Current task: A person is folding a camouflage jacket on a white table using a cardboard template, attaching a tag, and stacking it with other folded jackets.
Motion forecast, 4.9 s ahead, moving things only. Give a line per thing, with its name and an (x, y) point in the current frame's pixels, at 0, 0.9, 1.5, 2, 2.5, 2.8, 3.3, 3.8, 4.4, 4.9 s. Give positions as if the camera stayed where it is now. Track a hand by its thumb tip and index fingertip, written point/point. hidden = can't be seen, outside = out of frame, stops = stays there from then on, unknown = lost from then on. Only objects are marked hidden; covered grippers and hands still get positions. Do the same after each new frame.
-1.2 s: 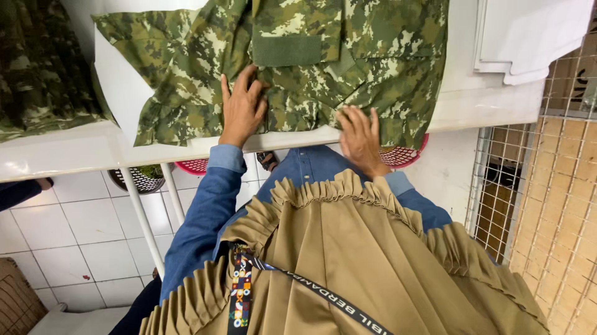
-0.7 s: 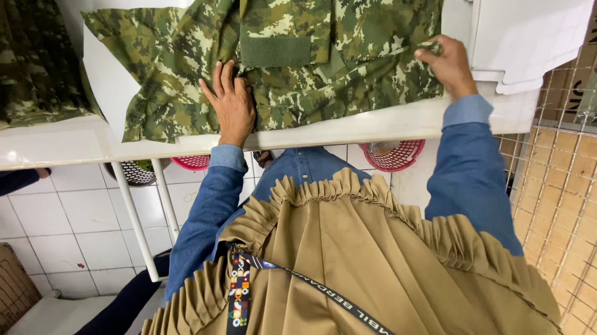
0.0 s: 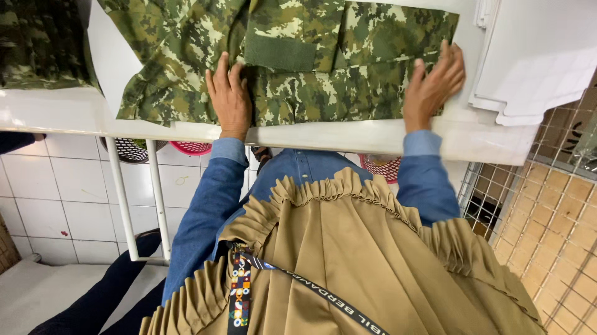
green camouflage jacket: (294, 70) (267, 45) (200, 33) (200, 31) (210, 31) (229, 37) (224, 44) (220, 37) (202, 54) (193, 56)
left hand: (241, 79)/(235, 64) (248, 81)/(211, 54) (229, 83)/(201, 51) (128, 66)/(122, 68) (136, 54)/(136, 65) (147, 61)/(140, 65) (134, 65)/(132, 67) (140, 63)/(137, 63) (127, 69)/(118, 57) (125, 67)/(114, 62)
right hand: (415, 65)/(428, 54) outside (124, 56)/(136, 50) (135, 70)/(136, 55) (122, 53)/(126, 50) (127, 50)/(131, 44) outside outside (128, 52)/(130, 52) (110, 55)/(115, 52)

